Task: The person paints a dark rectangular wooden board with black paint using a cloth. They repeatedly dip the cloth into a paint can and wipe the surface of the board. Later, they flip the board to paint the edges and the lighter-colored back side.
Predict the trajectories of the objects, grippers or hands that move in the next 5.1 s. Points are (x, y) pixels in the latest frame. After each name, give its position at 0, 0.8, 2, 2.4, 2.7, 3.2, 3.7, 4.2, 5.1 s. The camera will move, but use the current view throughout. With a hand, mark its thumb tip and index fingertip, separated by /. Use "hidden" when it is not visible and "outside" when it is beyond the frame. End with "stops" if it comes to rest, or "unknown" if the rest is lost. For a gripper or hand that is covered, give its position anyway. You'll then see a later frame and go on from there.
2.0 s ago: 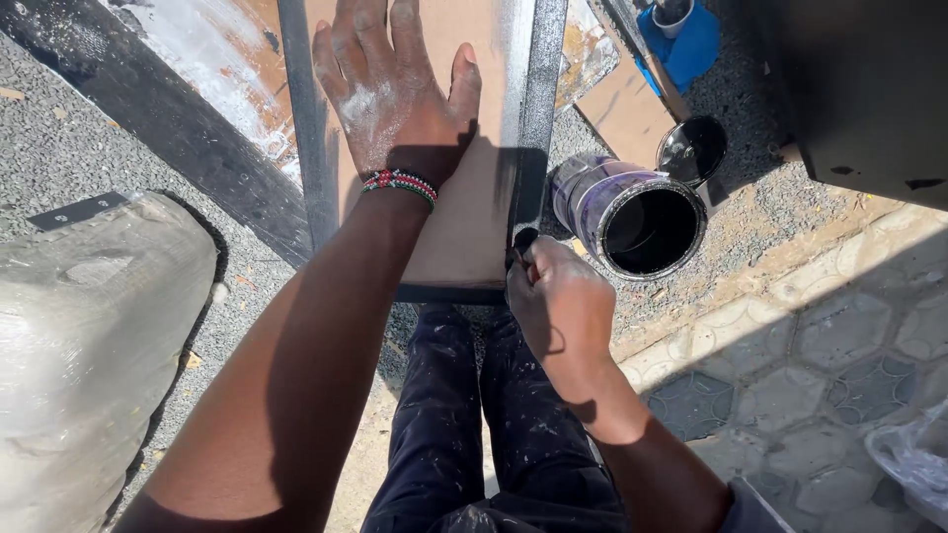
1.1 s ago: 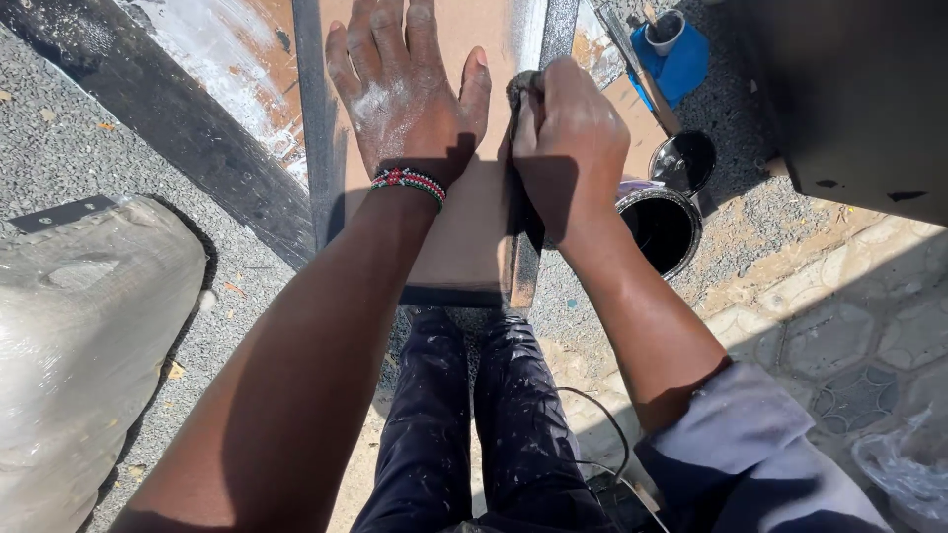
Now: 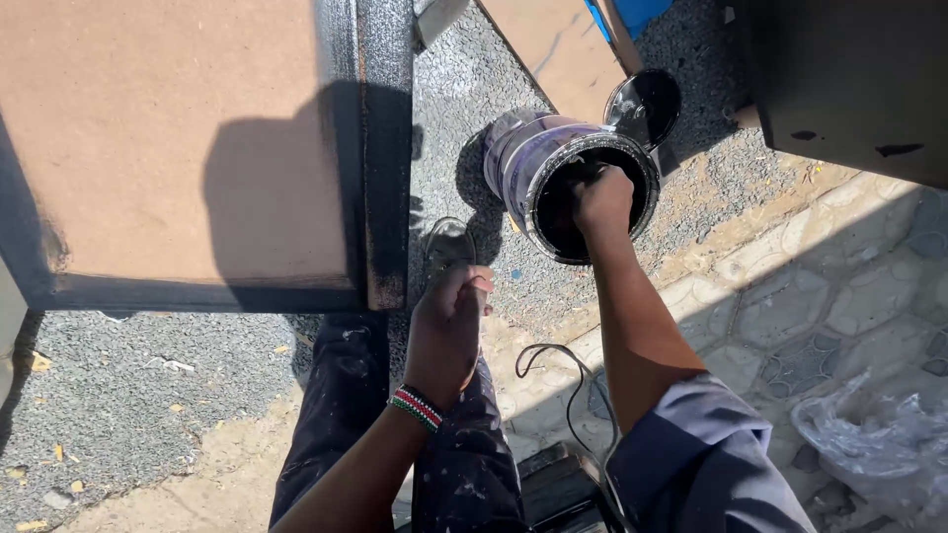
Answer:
orange cloth pad soaked in black paint: (581, 185) (571, 226) (364, 175) (369, 288) (341, 112) (360, 19) outside (395, 283) (372, 243)
left hand: (480, 287)/(490, 277) (521, 235)/(514, 218) unknown
right hand: (586, 185)/(593, 179) (578, 209)/(577, 191) (388, 171)/(373, 169) (378, 276)/(388, 288) (350, 123)/(351, 96) (374, 51)/(349, 63) outside (390, 299)/(394, 316) (381, 236)/(383, 218)

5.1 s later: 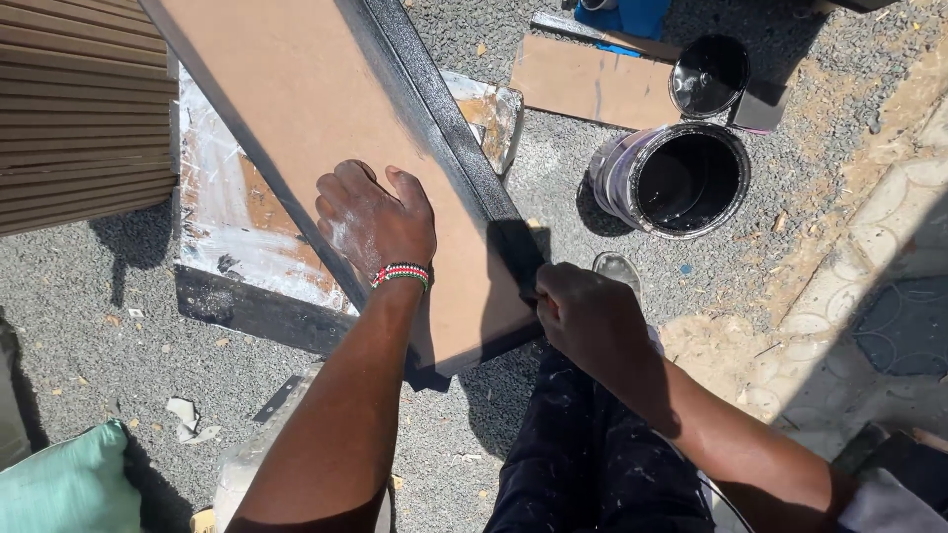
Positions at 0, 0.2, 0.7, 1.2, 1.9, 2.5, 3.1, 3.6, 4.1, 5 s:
orange cloth pad soaked in black paint: (539, 290) (578, 240) (581, 307) (575, 320) (673, 177) (683, 197) (696, 207) (531, 268) (501, 237) (506, 254)
left hand: (394, 172)/(371, 184) (398, 173)/(373, 181) (429, 161)/(388, 148) (424, 162)/(388, 159) (649, 324)/(658, 315) (635, 242)/(628, 232) (669, 269)/(670, 256) (411, 201)/(391, 194) unknown
right hand: (541, 284)/(538, 276) (573, 234)/(569, 222) (580, 296)/(568, 302) (578, 304)/(583, 301) (683, 188)/(687, 171) (690, 196)/(686, 181) (678, 214)/(679, 204) (530, 270)/(527, 262) (513, 248)/(515, 247) (519, 264)/(520, 262)

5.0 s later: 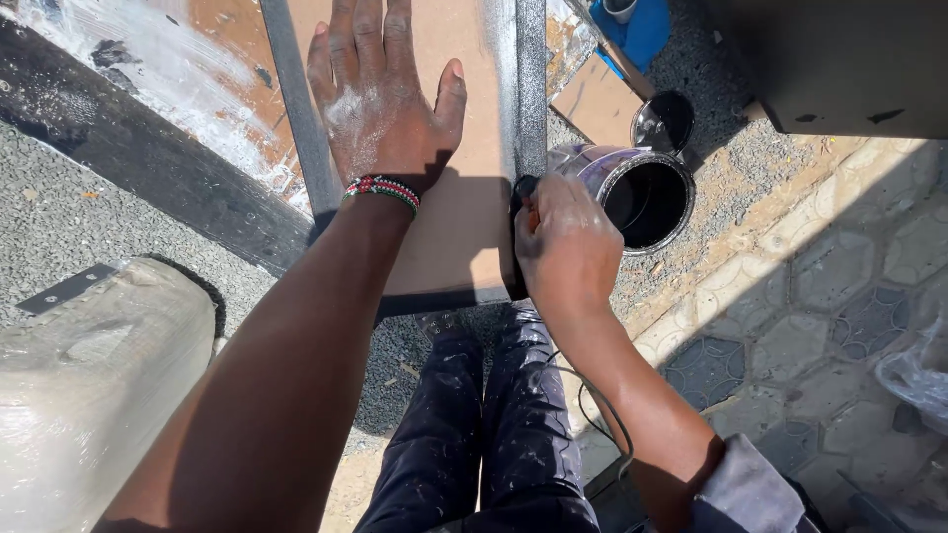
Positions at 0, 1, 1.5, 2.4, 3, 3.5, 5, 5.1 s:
orange cloth pad soaked in black paint: (527, 200) (566, 342) (549, 295) (552, 280) (564, 309) (531, 14) outside outside
left hand: (455, 63)/outside (454, 64)/(397, 1) (456, 61)/outside (454, 60)/outside (452, 63)/outside (456, 66)/outside (454, 60)/outside (454, 62)/outside
right hand: (534, 216)/(542, 213) (564, 351)/(568, 347) (543, 290)/(553, 303) (549, 270)/(563, 294) (559, 308)/(571, 331) (544, 25)/(552, 35) outside outside

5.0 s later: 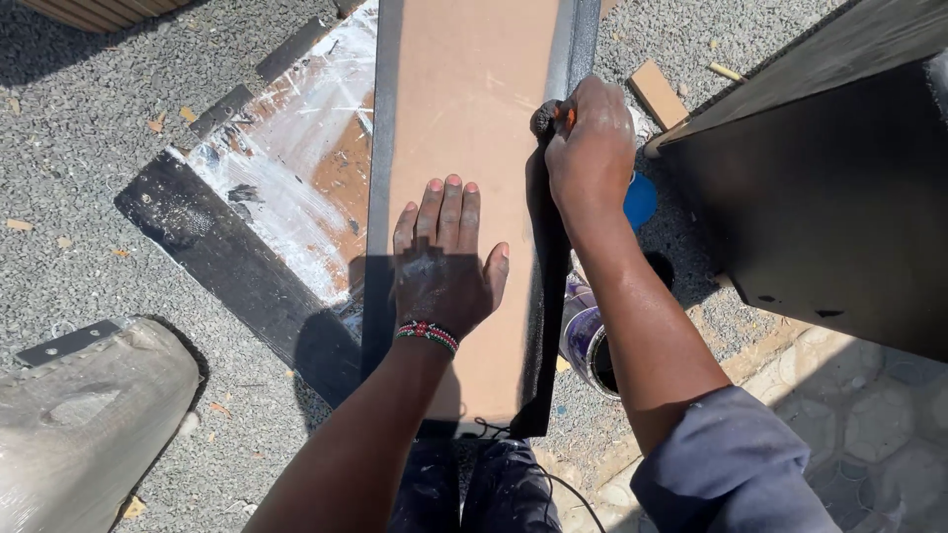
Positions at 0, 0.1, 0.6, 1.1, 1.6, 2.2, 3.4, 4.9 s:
orange cloth pad soaked in black paint: (552, 118) (556, 85) outside outside outside outside (609, 149) (577, 431)
left hand: (502, 247)/(472, 189) (502, 247)/(473, 189) (502, 203)/(478, 180) (502, 107)/(470, 96) (501, 105)/(473, 101) (496, 106)/(471, 103) (518, 118)/(498, 83) (503, 164)/(491, 135)
right hand: (576, 121)/(578, 123) (581, 86)/(582, 84) outside outside outside outside (608, 143)/(601, 138) (567, 437)/(572, 445)

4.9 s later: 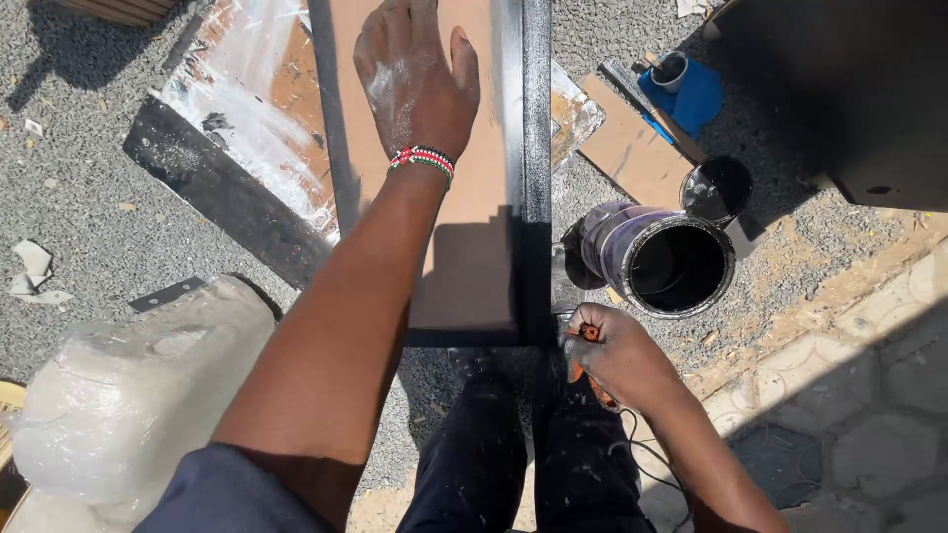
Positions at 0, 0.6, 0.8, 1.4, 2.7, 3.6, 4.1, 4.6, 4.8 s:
tan wooden board with black edges: (437, 118) (449, 155) (439, 149) (415, 250) stops
orange cloth pad soaked in black paint: (581, 338) (559, 381) (560, 386) (619, 357) (654, 283) (694, 295) (699, 319) (703, 329) (694, 326)
left hand: (456, 38)/(433, 3) (469, 347)/(486, 352) (438, 347)/(462, 354) (503, 384)/(507, 382) (614, 302)/(603, 290) (604, 285)/(599, 263) (594, 268)/(606, 265) (607, 284)/(609, 264) (613, 276)/(610, 254)
right hand: (570, 345)/(574, 353) (564, 371)/(563, 373) (567, 379)/(567, 379) (626, 350)/(621, 338) (664, 267)/(666, 273) (696, 288)/(686, 281) (695, 318)/(681, 296) stops

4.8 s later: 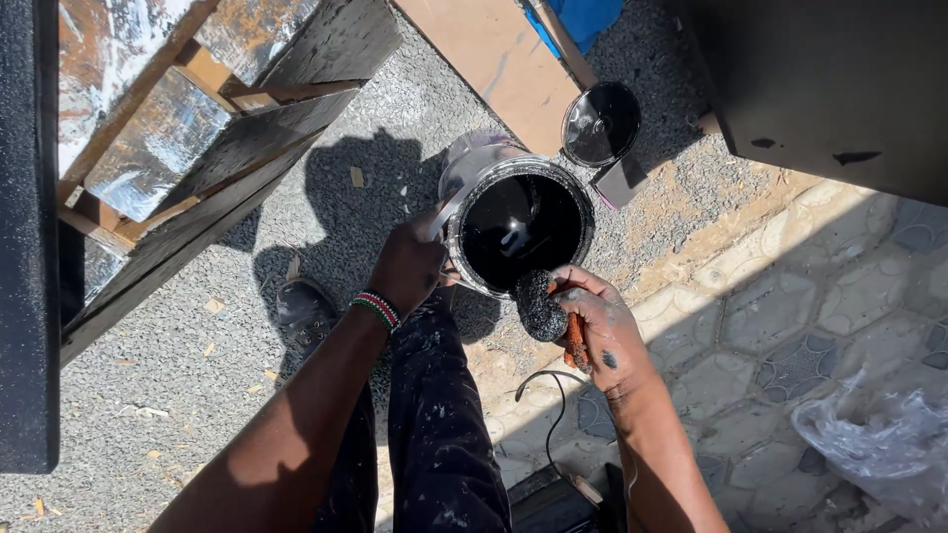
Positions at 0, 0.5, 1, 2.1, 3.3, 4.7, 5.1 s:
orange cloth pad soaked in black paint: (551, 312) (527, 224) (522, 214) (516, 250) (518, 240) (515, 263) (519, 271)
open purple can of black paint: (517, 224) (517, 218) (507, 211) (506, 219) (500, 217) stops
left hand: (456, 245)/(458, 211) (455, 227)/(452, 211) (449, 221)/(435, 200) (461, 227)/(454, 219) (460, 224)/(454, 218) (457, 224)/(454, 222) (453, 222)/(453, 231)
right hand: (559, 301)/(547, 273) (522, 237)/(533, 217) (531, 211)/(535, 208) (508, 244)/(509, 237) (533, 219)/(538, 219) (490, 256)/(499, 261) (503, 250)/(498, 245)

